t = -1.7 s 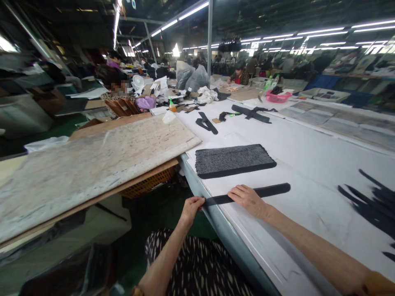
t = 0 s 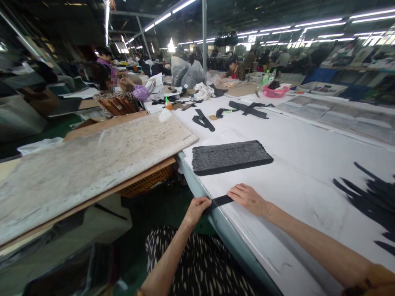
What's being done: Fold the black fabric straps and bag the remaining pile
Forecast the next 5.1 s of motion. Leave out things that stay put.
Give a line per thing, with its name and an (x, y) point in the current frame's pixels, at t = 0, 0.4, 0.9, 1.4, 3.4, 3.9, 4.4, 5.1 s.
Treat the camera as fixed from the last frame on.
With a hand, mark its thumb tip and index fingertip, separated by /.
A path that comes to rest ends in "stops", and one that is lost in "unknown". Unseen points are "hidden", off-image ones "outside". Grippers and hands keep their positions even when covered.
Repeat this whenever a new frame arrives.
black fabric strap: (215, 202) (202, 209) (196, 214) (190, 219) outside hidden hidden hidden
left hand: (212, 201)/(210, 209) (201, 208)/(199, 215) (195, 212)/(191, 222) (192, 216)/(186, 228) unknown
right hand: (232, 195)/(229, 196) (222, 198)/(220, 199) (235, 194)/(229, 195) (237, 191)/(233, 193) outside (216, 174)/(213, 176) (219, 173)/(219, 178) (220, 166)/(218, 169)

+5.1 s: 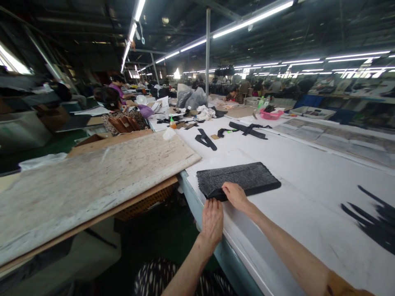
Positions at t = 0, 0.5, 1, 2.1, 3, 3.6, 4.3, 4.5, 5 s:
black fabric strap: (244, 192) hidden hidden (268, 211) (270, 215) (272, 213) (271, 215) (270, 214) (263, 215)
left hand: (215, 210)/(221, 203) (214, 202)/(221, 194) (220, 202)/(226, 197) (222, 218)/(227, 214) (216, 218)/(224, 217) (219, 219)/(223, 222) (210, 227)/(222, 219) (205, 227)/(218, 219) (216, 217)/(215, 227)

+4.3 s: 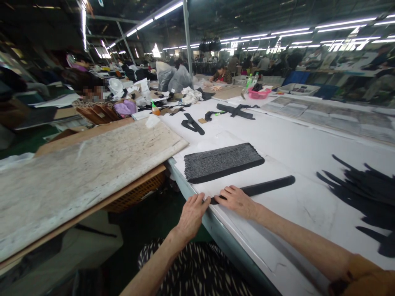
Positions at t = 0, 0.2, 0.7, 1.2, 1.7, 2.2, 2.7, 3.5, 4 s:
black fabric strap: (254, 190) (253, 190) (247, 191) (239, 195) (223, 205) (211, 211) (209, 212) (197, 221) (192, 226)
left hand: (198, 208)/(210, 200) (193, 209)/(206, 200) (203, 199)/(203, 208) (196, 207)/(195, 213) (186, 216)/(185, 222) (181, 224)/(178, 231) (208, 208)/(207, 215) (196, 220)/(196, 225) (190, 225)/(189, 232)
right hand: (223, 199)/(217, 197) (224, 199)/(217, 197) (214, 202)/(210, 201) (224, 198)/(221, 199) (230, 200)/(224, 201) (216, 205)/(214, 207) (216, 206)/(216, 208) (220, 207)/(220, 209) (227, 203)/(223, 205)

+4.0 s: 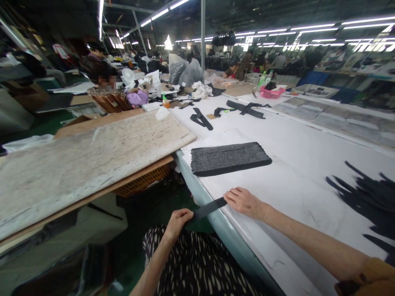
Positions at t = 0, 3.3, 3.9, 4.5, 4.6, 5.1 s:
black fabric strap: hidden hidden (234, 169) (235, 168) (234, 168) (256, 160)
left hand: (194, 214)/(193, 220) (204, 192)/(209, 193) (199, 189)/(208, 179) (206, 181)/(211, 176) (205, 183)/(210, 177) (205, 181)/(213, 172)
right hand: (231, 197)/(227, 199) (269, 174)/(264, 173) (212, 173)/(211, 176) (213, 169)/(211, 173) (213, 168)/(211, 172) (283, 142)/(287, 147)

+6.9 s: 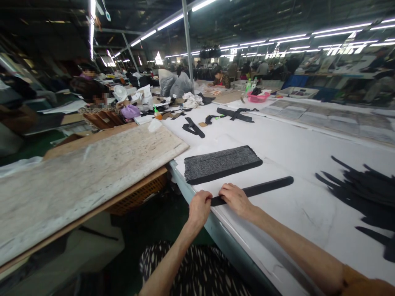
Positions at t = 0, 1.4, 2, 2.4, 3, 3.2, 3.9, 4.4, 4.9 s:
black fabric strap: (253, 191) (251, 193) (245, 194) (238, 197) (233, 200) (231, 201) (212, 211) (207, 214) (210, 210)
left hand: (206, 200)/(213, 200) (193, 209)/(204, 205) (203, 202)/(201, 211) (195, 209)/(193, 216) (196, 213)/(194, 218) (195, 215)/(193, 220) (189, 225)/(185, 232) (201, 208)/(202, 216) (208, 209)/(207, 216)
right hand: (222, 196)/(220, 198) (224, 200)/(217, 199) (219, 201)/(215, 201) (229, 198)/(224, 199) (226, 202)/(221, 204) (224, 203)/(218, 205) (213, 205)/(212, 207) (214, 206)/(214, 207) (233, 198)/(230, 199)

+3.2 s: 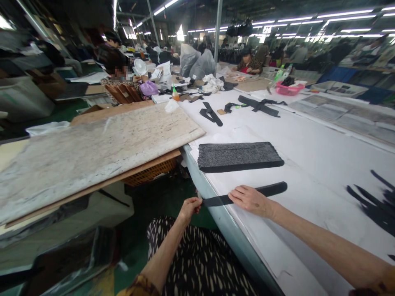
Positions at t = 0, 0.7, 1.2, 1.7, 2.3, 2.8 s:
black fabric strap: (243, 196) (220, 201) (217, 202) (220, 199) (198, 208) (197, 210)
left hand: (203, 201)/(200, 205) (195, 209)/(190, 214) (212, 196)/(211, 204) (219, 198)/(216, 205) (196, 207)/(191, 215) (195, 208)/(190, 216)
right hand: (236, 197)/(229, 197) (225, 196)/(222, 197) (225, 197)/(224, 198) (247, 193)/(242, 194) (223, 195)/(222, 197) (233, 193)/(229, 194)

